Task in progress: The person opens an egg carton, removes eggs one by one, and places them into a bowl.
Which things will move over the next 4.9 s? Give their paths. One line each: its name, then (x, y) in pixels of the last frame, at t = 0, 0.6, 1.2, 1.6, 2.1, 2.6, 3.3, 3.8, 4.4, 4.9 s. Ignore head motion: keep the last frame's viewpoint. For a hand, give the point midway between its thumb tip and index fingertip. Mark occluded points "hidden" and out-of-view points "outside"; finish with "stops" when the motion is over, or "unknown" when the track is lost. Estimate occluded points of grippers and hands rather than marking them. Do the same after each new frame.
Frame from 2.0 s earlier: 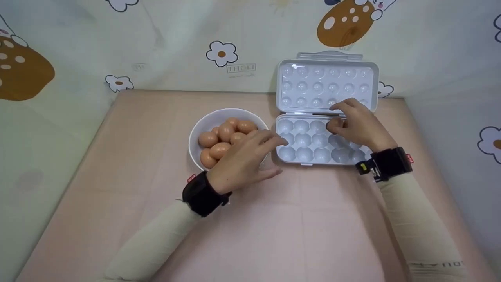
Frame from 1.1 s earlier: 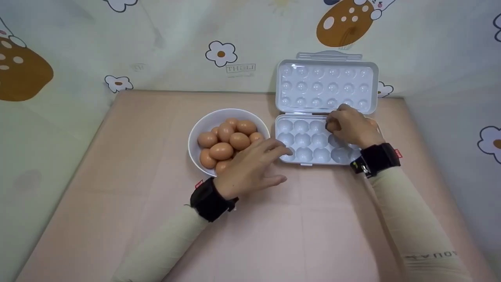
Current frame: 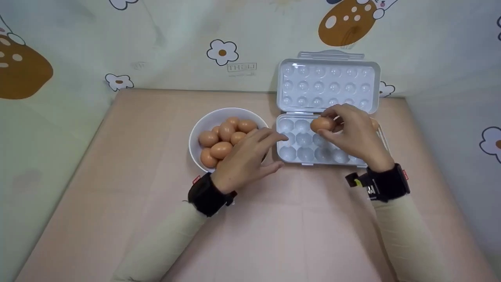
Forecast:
brown egg: (323, 125) (300, 140) (286, 149) (272, 142) (242, 136) (231, 149) (234, 156) (234, 155) (229, 153) (229, 153)
left hand: (281, 153) (280, 148) (284, 151) (272, 145) (242, 138) (232, 153) (235, 159) (233, 158) (237, 153) (261, 153)
right hand: (318, 127) (297, 141) (283, 150) (288, 144) (309, 130) (317, 125) (318, 125) (318, 125) (328, 120) (345, 116)

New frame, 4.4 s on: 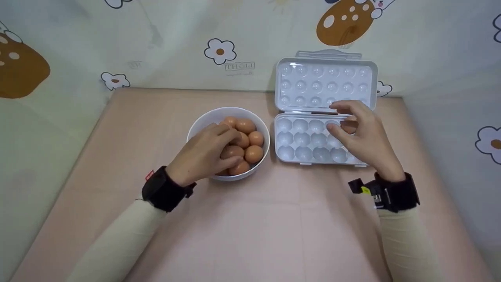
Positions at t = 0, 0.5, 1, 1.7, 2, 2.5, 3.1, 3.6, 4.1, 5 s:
brown egg: (349, 125) (349, 125) (349, 125) (349, 125) (348, 125) (332, 123) (298, 142) (286, 150) (275, 146) (212, 120)
left hand: (236, 152) (260, 152) (280, 159) (284, 161) (284, 161) (282, 153) (282, 149) (285, 152) (276, 147) (214, 123)
right hand: (326, 119) (343, 115) (343, 128) (342, 130) (343, 130) (327, 125) (297, 144) (284, 150) (288, 145) (310, 131)

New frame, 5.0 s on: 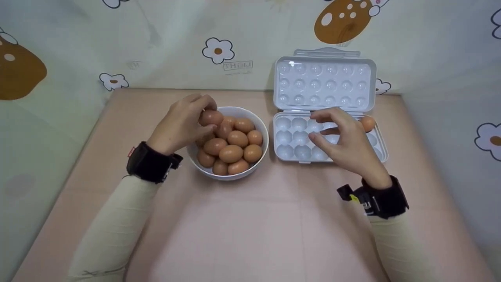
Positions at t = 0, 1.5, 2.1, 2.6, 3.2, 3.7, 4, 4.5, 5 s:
brown egg: (366, 124) (366, 124) (366, 124) (366, 124) (366, 124) (363, 123) (364, 124) (338, 117) (296, 142)
left hand: (212, 122) (210, 121) (231, 125) (259, 138) (282, 156) (284, 158) (283, 156) (279, 146) (281, 147)
right hand: (309, 129) (311, 128) (331, 119) (353, 114) (355, 124) (357, 131) (357, 129) (337, 121) (297, 143)

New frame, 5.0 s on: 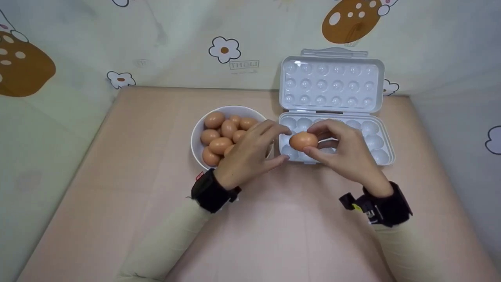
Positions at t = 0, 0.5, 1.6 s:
brown egg: (304, 142) (292, 148) (207, 133)
left hand: (287, 147) (290, 152) (205, 137)
right hand: (302, 144) (293, 151) (323, 127)

